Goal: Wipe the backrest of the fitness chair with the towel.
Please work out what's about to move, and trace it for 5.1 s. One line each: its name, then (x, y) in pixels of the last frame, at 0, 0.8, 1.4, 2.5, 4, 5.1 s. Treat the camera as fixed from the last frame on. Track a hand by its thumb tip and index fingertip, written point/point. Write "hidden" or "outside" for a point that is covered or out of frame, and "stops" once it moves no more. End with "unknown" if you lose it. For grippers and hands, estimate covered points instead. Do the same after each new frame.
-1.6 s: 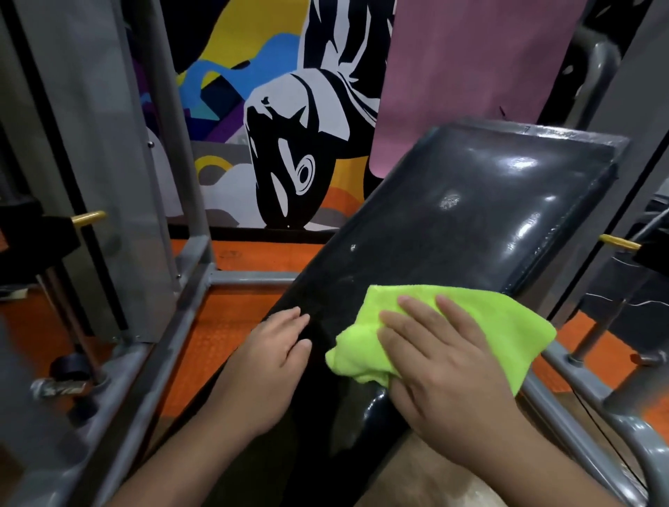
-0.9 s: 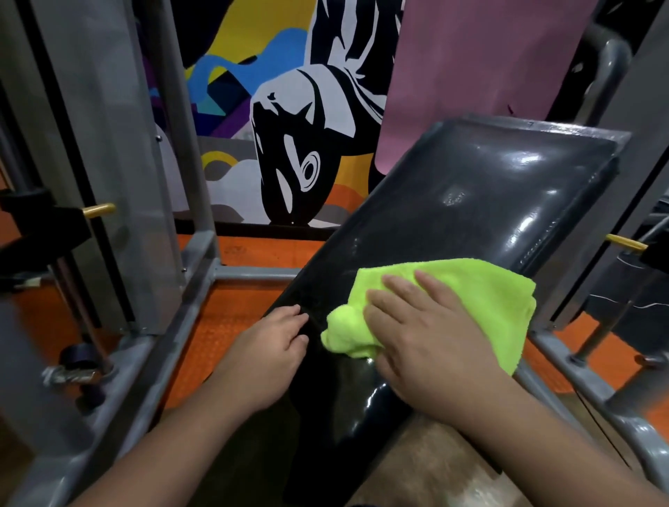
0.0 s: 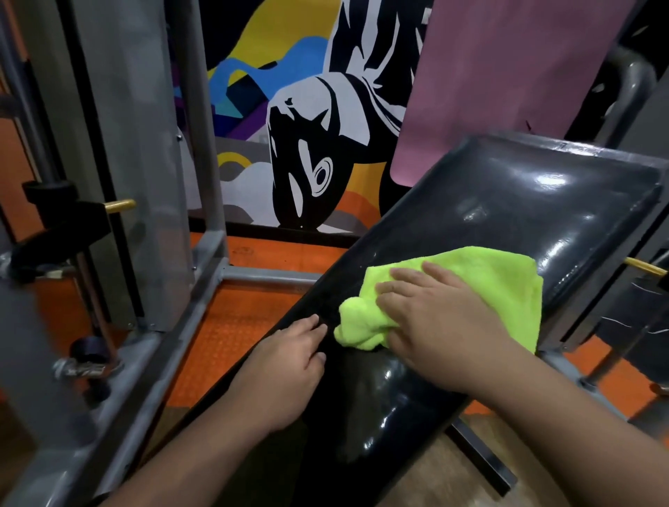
neon green towel: (444, 296) (420, 278) (410, 266) (374, 256) (345, 260) (351, 286)
left hand: (323, 344)/(328, 312) (325, 346)/(329, 316) (323, 350)/(327, 313) (322, 351)/(326, 312) (319, 348)/(326, 308) (294, 366)/(294, 341)
right hand: (389, 331)/(388, 318) (365, 305)/(359, 286) (357, 292)/(352, 278) (331, 281)/(331, 273) (292, 279)/(304, 274) (301, 311)/(308, 302)

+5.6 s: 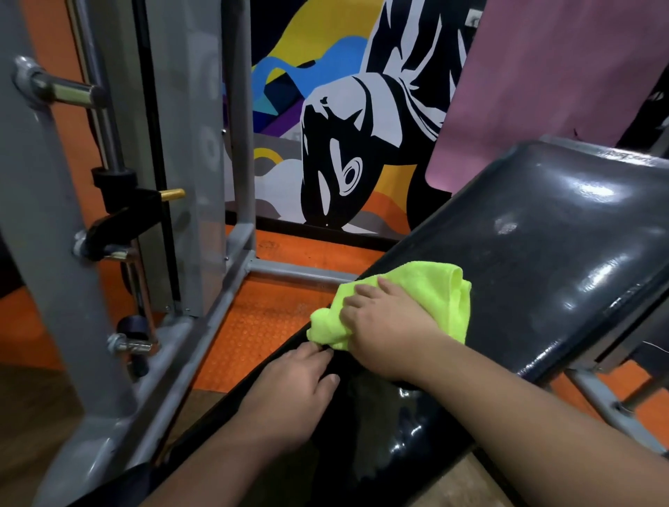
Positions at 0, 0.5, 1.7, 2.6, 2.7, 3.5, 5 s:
neon green towel: (397, 304) (400, 303) (432, 329) (441, 338) (433, 343) (448, 369) (454, 408)
left hand: (337, 365)/(336, 336) (336, 370)/(334, 336) (336, 379)/(338, 350) (329, 373)/(337, 339) (328, 374)/(337, 341) (322, 372)/(334, 336) (317, 374)/(329, 339)
right hand: (350, 329)/(344, 310) (351, 329)/(343, 306) (378, 362)/(372, 346) (383, 371)/(384, 355) (376, 379)/(377, 360) (384, 398)/(386, 375) (408, 436)/(403, 399)

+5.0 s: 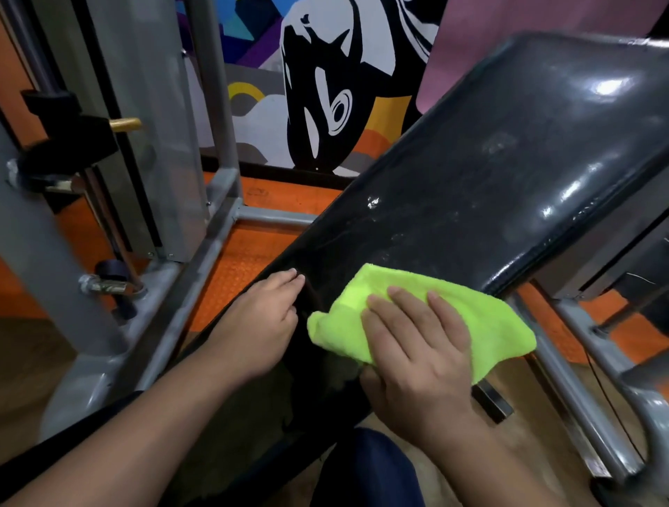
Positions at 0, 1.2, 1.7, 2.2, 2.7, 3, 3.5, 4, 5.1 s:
neon green towel: (420, 322) (402, 338) (392, 315) (380, 291) (369, 282) (358, 276) (354, 271) (341, 254) (326, 226)
left hand: (288, 300)/(301, 267) (284, 299)/(300, 267) (280, 294)/(295, 267) (258, 309)/(270, 279) (249, 323)/(272, 282) (247, 326)/(272, 285) (241, 331)/(269, 290) (242, 334)/(272, 288) (243, 348)/(265, 291)
right hand: (374, 350)/(369, 317) (354, 387)/(345, 356) (332, 357)/(333, 339) (312, 330)/(314, 309) (305, 313)/(302, 295) (294, 312)/(293, 289) (300, 303)/(301, 289) (291, 285)/(290, 272) (277, 247)/(285, 242)

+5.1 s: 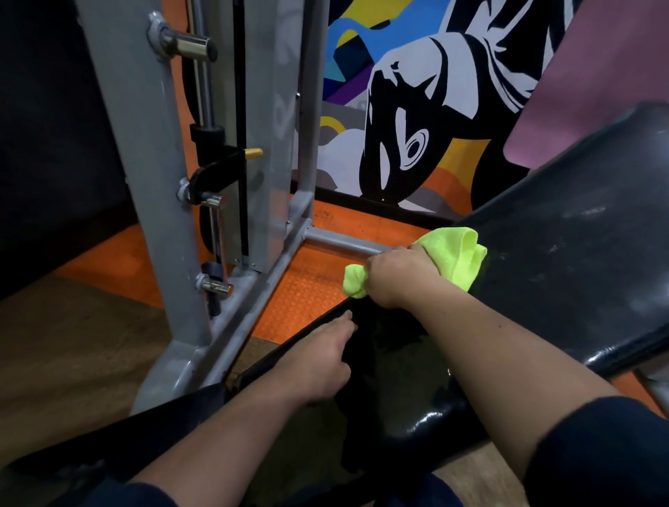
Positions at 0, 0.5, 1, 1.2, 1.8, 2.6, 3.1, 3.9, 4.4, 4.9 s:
neon green towel: (420, 263) (420, 256) (408, 267) (401, 272) (405, 287) (418, 308) (423, 327) (430, 350) (437, 355) (453, 376)
left hand: (333, 364)/(356, 315) (332, 363)/(357, 318) (329, 359)/(357, 315) (326, 357)/(351, 317) (316, 370)/(338, 330) (315, 378)/(342, 335) (313, 375)/(341, 337) (313, 374)/(339, 333) stops
right hand: (373, 277)/(378, 273) (371, 267)/(376, 271) (362, 279)/(369, 281) (357, 288)/(360, 287) (358, 306)/(363, 302) (367, 329)/(367, 319) (367, 353)/(364, 331) (374, 379)/(366, 356) (375, 388)/(368, 364) (396, 409)/(393, 390)

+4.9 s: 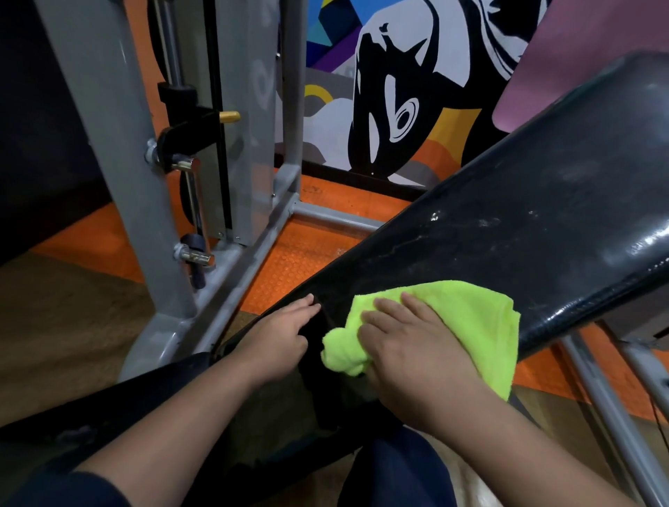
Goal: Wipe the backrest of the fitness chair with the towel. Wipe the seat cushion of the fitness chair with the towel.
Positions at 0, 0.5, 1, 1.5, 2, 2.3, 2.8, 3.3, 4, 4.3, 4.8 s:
neon green towel: (429, 332) (429, 347) (431, 373) (426, 378) (413, 393) (408, 393) (402, 392) (363, 408) (355, 401) (346, 381) (338, 371)
left hand: (292, 337)/(318, 297) (292, 336)/(317, 298) (292, 337)/(318, 298) (292, 336)/(316, 298) (291, 339)/(315, 300) (294, 335)/(318, 300) (333, 357)/(345, 326) (392, 458)/(377, 380) (365, 436)/(375, 373) (368, 382)/(358, 330) (360, 371)/(360, 322)
right hand: (372, 365)/(371, 349) (379, 381)/(375, 362) (380, 404)/(374, 366) (377, 396)/(370, 363) (370, 416)/(360, 382) (358, 423)/(355, 388) (341, 432)/(317, 381) (393, 314)/(379, 312) (388, 315)/(386, 323) (389, 315)/(388, 324) (388, 317)/(389, 329)

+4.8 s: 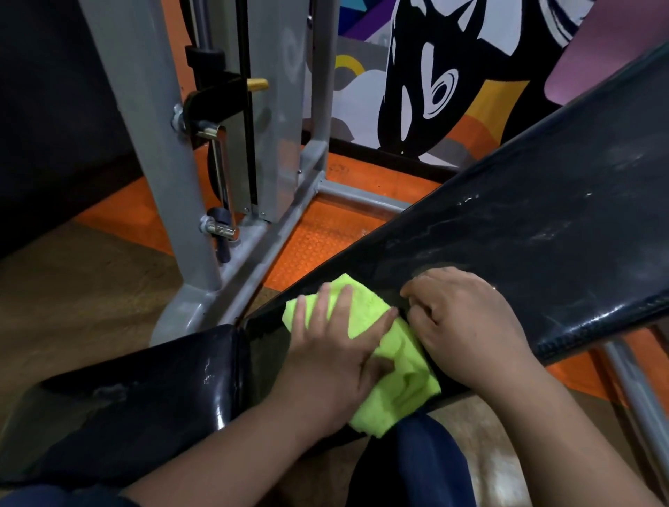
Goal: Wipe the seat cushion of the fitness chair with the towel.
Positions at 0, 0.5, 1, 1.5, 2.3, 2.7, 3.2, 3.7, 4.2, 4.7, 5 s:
neon green towel: (362, 353) (362, 359) (348, 343) (350, 321) (349, 286) (341, 292) (333, 296) (327, 300) (322, 304) (317, 317) (318, 328)
left hand: (385, 355)/(386, 304) (386, 319)/(365, 286) (385, 323)/(371, 276) (385, 293)/(368, 253) (376, 246)/(360, 227) (370, 253)/(358, 239) (356, 256)/(348, 246) (348, 257)/(337, 248) (344, 262)/(327, 244) (339, 284)/(321, 257) (341, 296)/(321, 267)
right hand: (418, 301)/(418, 313) (416, 301)/(414, 303) (409, 296)/(414, 259) (408, 291)/(416, 253) (397, 281)/(409, 257) (390, 274)/(399, 249) (387, 274)/(387, 239) (385, 273)/(379, 234) (385, 272)/(377, 236) (384, 273)/(377, 237) (383, 274)/(378, 242)

